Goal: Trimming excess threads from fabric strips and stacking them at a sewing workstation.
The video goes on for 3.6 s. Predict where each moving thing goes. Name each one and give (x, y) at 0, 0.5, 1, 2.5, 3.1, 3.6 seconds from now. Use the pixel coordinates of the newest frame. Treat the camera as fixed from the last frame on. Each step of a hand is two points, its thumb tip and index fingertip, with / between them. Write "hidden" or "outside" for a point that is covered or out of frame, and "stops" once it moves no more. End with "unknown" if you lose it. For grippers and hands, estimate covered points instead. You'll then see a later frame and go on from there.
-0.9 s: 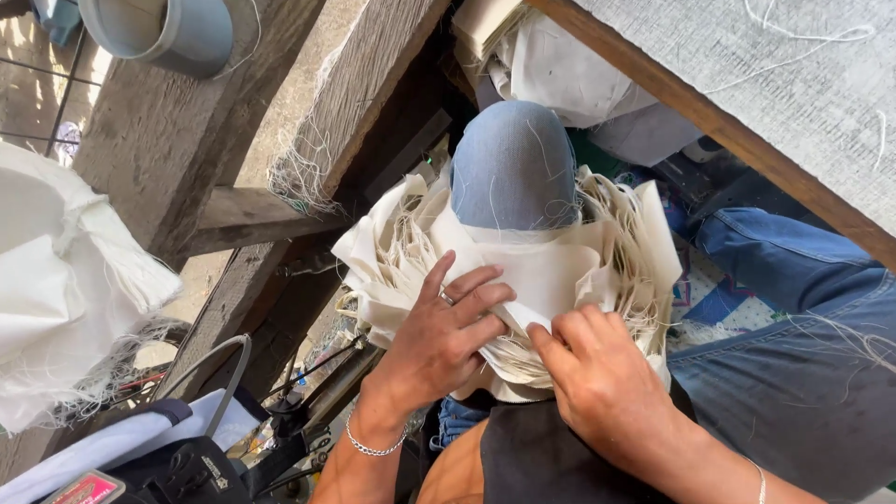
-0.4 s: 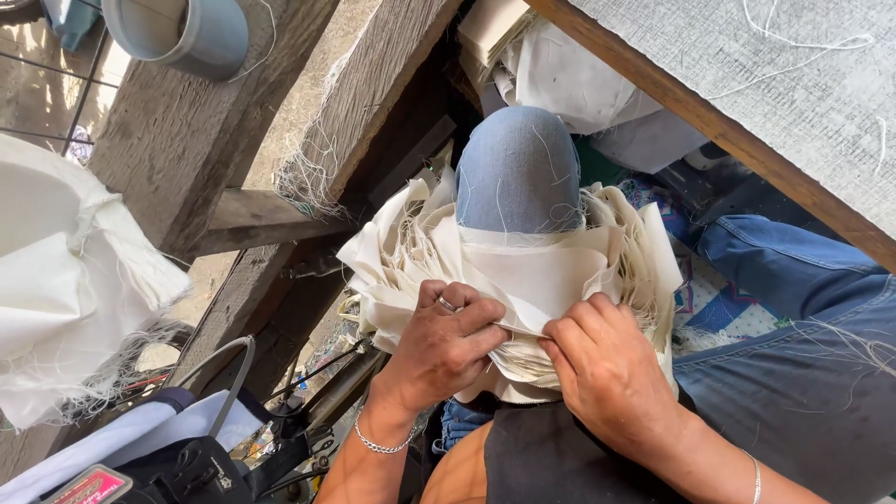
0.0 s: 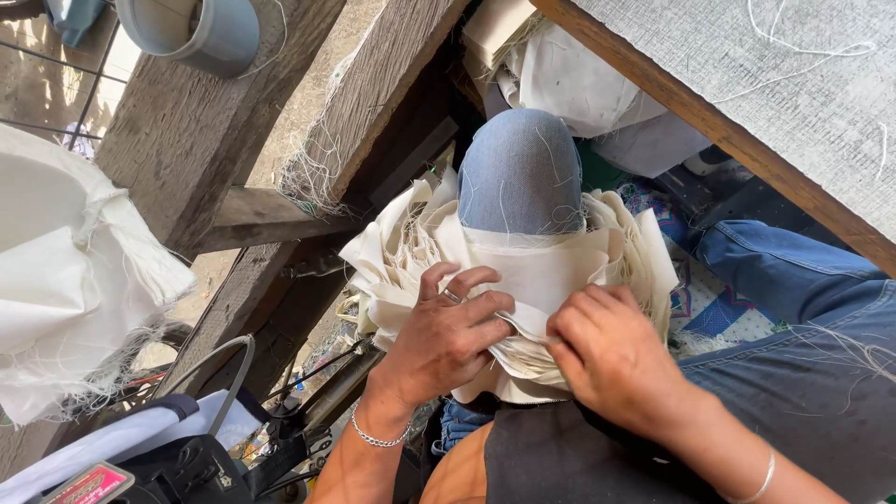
bundle of cream fabric strips: (515, 300) (515, 299) (521, 296) (504, 292) (502, 292) (483, 306)
left hand: (495, 322)/(495, 337) (492, 332)/(507, 328) (483, 330)/(529, 292) (483, 336)/(505, 343) (461, 331)/(519, 285) (468, 327)/(481, 345)
right hand: (545, 342)/(559, 332) (574, 280)/(597, 239) (595, 290)/(588, 283) (560, 270)/(560, 249) (544, 311)/(551, 304) (558, 273)/(559, 255)

